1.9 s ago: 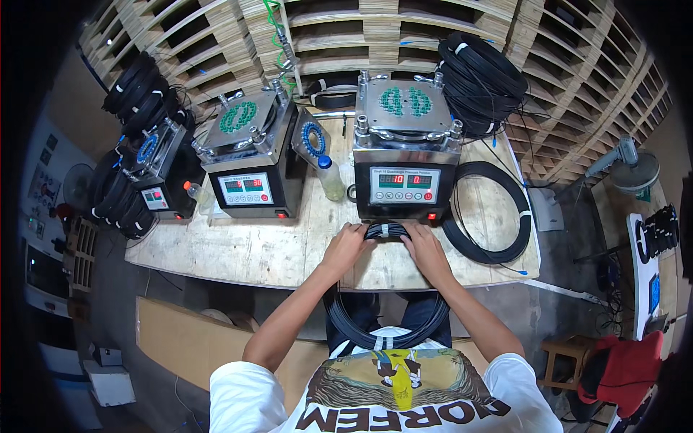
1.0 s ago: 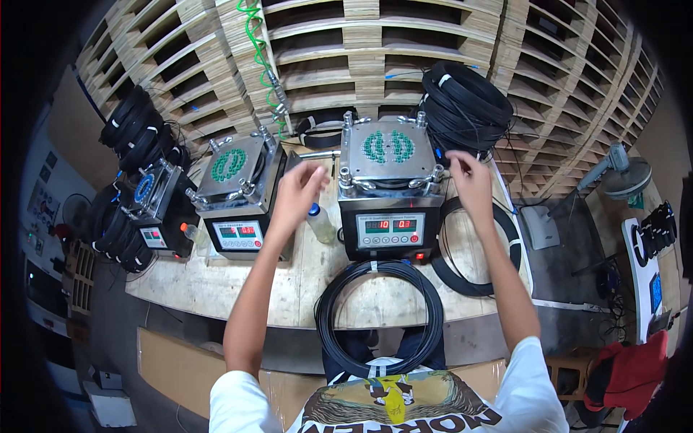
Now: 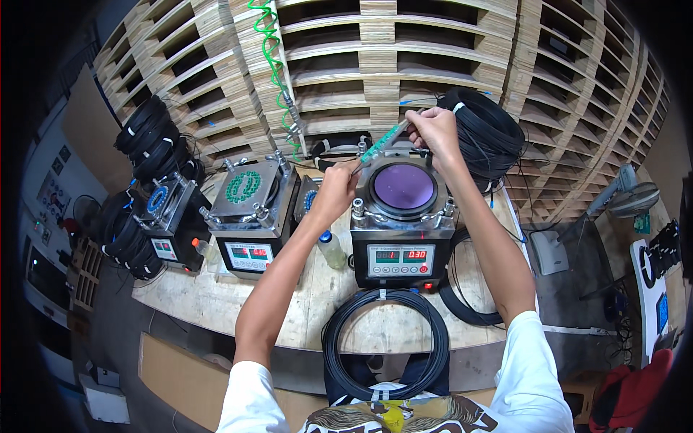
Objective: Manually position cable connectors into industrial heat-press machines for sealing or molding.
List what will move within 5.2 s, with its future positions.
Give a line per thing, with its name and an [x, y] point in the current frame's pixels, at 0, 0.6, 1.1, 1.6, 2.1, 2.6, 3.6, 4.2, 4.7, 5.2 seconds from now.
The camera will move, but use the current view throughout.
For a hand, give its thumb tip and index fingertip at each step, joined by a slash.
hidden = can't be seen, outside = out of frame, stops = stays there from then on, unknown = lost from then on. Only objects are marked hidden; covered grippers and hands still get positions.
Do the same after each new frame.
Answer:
square metal plate with green sockets: [381, 145] [376, 143] [362, 136] [362, 135] [366, 138] [366, 138] [359, 137] [364, 137] stops
metal spray gun on green hose: [293, 121] [293, 121] [293, 121] [293, 121] [289, 117] [291, 115] [439, 146] [449, 184] [410, 154] [396, 108]
left hand: [361, 172]/[358, 171] [360, 174]/[357, 170] [357, 173]/[352, 178] [360, 172]/[357, 176] [296, 127]/[303, 112] [291, 104]/[293, 96] [335, 164]/[325, 149] [357, 170]/[350, 168] [355, 169]/[352, 168] [357, 170]/[348, 173]
right hand: [408, 114]/[412, 123] [408, 116]/[401, 125] [397, 115]/[380, 114] [398, 114]/[384, 110] [415, 129]/[400, 124] [445, 142]/[433, 136] [422, 163]/[416, 153] [439, 203]/[434, 189] [401, 174]/[398, 165] [390, 130]/[387, 120]

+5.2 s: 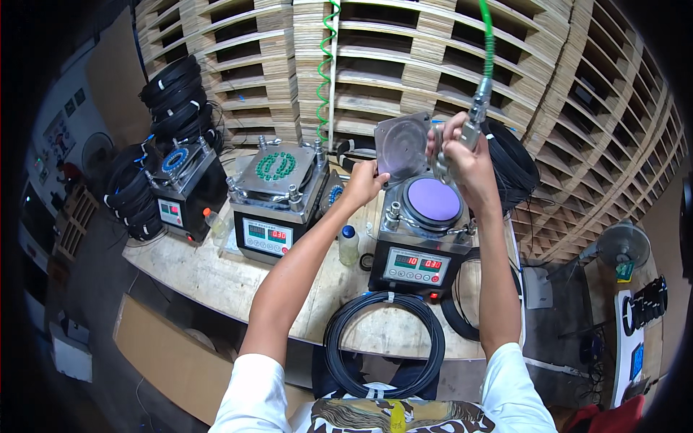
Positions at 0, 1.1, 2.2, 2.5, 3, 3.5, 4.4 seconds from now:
metal spray gun on green hose: [468, 132] [511, 165] [545, 220] [544, 214] [542, 215] [518, 189] [531, 165]
purple polishing disc: [433, 200] [433, 200] [445, 198] [445, 201] [441, 189] [426, 162] [417, 161]
left hand: [390, 175]/[380, 176] [385, 160]/[367, 150] [426, 211]/[443, 214] [437, 218]/[447, 199] [421, 209]/[443, 208] [408, 176]/[416, 150] [404, 165]/[409, 142]
right hand: [444, 147]/[445, 138] [490, 180]/[484, 167] [509, 227]/[505, 216] [505, 219]/[499, 208] [503, 221]/[497, 211] [479, 192]/[474, 180] [499, 167]/[496, 155]

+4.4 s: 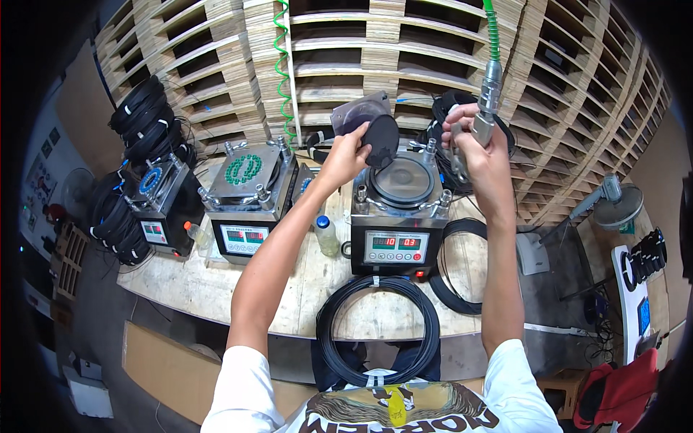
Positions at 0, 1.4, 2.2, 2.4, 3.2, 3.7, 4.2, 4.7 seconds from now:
square metal plate with green sockets: [355, 115] [355, 115] [355, 115] [355, 115] [355, 115] [355, 115] [355, 115] [366, 128]
metal spray gun on green hose: [482, 121] [439, 151] [281, 97] [276, 104] [289, 117] stops
purple polishing disc: [380, 141] [402, 176] stops
clear bottle with blue cap: [327, 236] [327, 236] [327, 236] [327, 236] [321, 235] [387, 157] [430, 164] [410, 167]
left hand: [367, 147]/[369, 124] [434, 138]/[437, 121] [286, 75]/[283, 74] [284, 79]/[278, 76] [331, 238]/[313, 219] [411, 169]/[366, 146] [342, 143]/[317, 130] [352, 154]/[351, 146]
right hand: [458, 132]/[452, 121] [418, 187]/[401, 175] [454, 190]/[449, 189] [453, 191]/[447, 190] [448, 184]/[440, 181] [394, 196]/[404, 143] [448, 183]/[436, 145] [434, 171]/[413, 154]

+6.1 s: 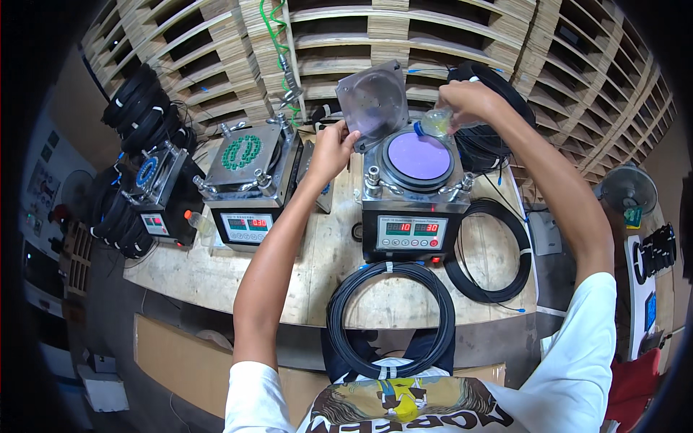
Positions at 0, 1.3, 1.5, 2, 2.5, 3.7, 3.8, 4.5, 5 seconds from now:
square metal plate with green sockets: [372, 103] [372, 103] [372, 103] [372, 103] [373, 102] [411, 138] [412, 141] [408, 148] [413, 150]
clear bottle with blue cap: [435, 123] [323, 186] [322, 212] [324, 219] [327, 226] stops
left hand: [356, 133]/[355, 132] [344, 181]/[313, 155] [335, 208]/[313, 190] [333, 179]/[312, 159] [363, 135]/[356, 133] [375, 141]/[364, 122] [375, 144]/[365, 125] [374, 149]/[365, 132] [362, 264]/[344, 254]
right hand: [459, 134]/[444, 113] [469, 165]/[468, 159] [471, 164]/[466, 160] [469, 159]/[465, 154] [379, 68]/[378, 65] [445, 142]/[447, 125] [445, 147]/[447, 130] [445, 155]/[445, 143] [437, 273]/[441, 266]

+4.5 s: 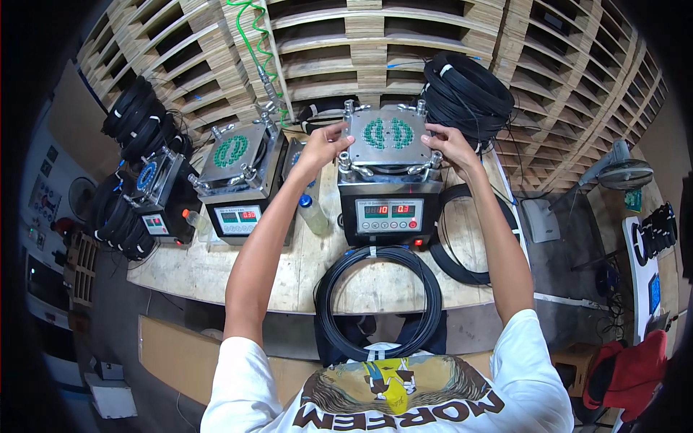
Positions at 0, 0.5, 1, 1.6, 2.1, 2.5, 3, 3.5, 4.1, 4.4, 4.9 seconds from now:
black cable coil with blue connectors: [378, 303] [382, 302] [384, 311] [287, 293] [202, 180] [220, 183] [220, 192] [223, 199] [215, 193] [176, 188] [220, 189]
left hand: [358, 139]/[350, 125] [352, 248]/[335, 240] [355, 273]/[343, 266] [253, 230]/[232, 206] [196, 138]/[195, 121] [217, 156]/[224, 137] [220, 153]/[229, 139] [228, 146]/[236, 138] [213, 111]/[222, 107] [178, 110]/[186, 103] [228, 118]/[229, 112]
right hand: [426, 141]/[427, 130] [426, 256]/[430, 250] [414, 276]/[422, 259] [344, 217]/[337, 170] [251, 123]/[260, 107] [274, 142]/[279, 136] [281, 151]/[286, 150] [304, 125]/[303, 115] [291, 93]/[294, 89] [264, 83]/[266, 73] [260, 121]/[260, 119]

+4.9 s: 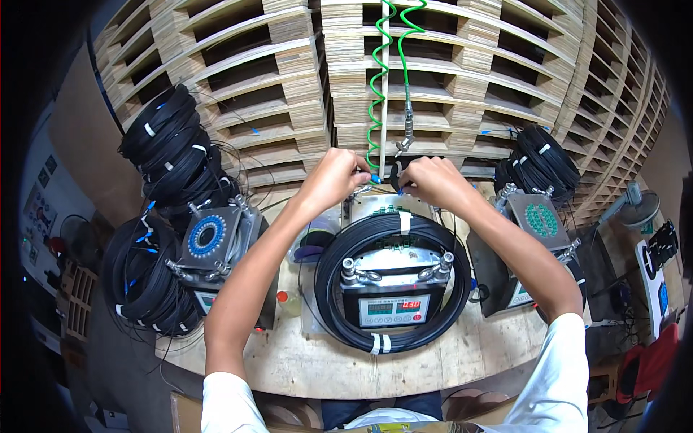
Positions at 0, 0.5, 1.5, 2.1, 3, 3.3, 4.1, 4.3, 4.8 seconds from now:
left hand: [368, 177]/[366, 169] [368, 190]/[369, 184] [368, 191]/[370, 183] [372, 195]/[378, 191] [375, 200]/[382, 196] [379, 204]/[381, 197] [394, 171]/[389, 185] [404, 186]/[397, 196] [397, 188]/[395, 193]
right hand: [413, 190]/[409, 186] [413, 201]/[409, 198] [408, 201]/[404, 197] [405, 207]/[406, 202] [409, 207]/[404, 200] [407, 206]/[400, 199] [417, 163]/[419, 182] [417, 175]/[412, 180] [424, 159]/[421, 179]

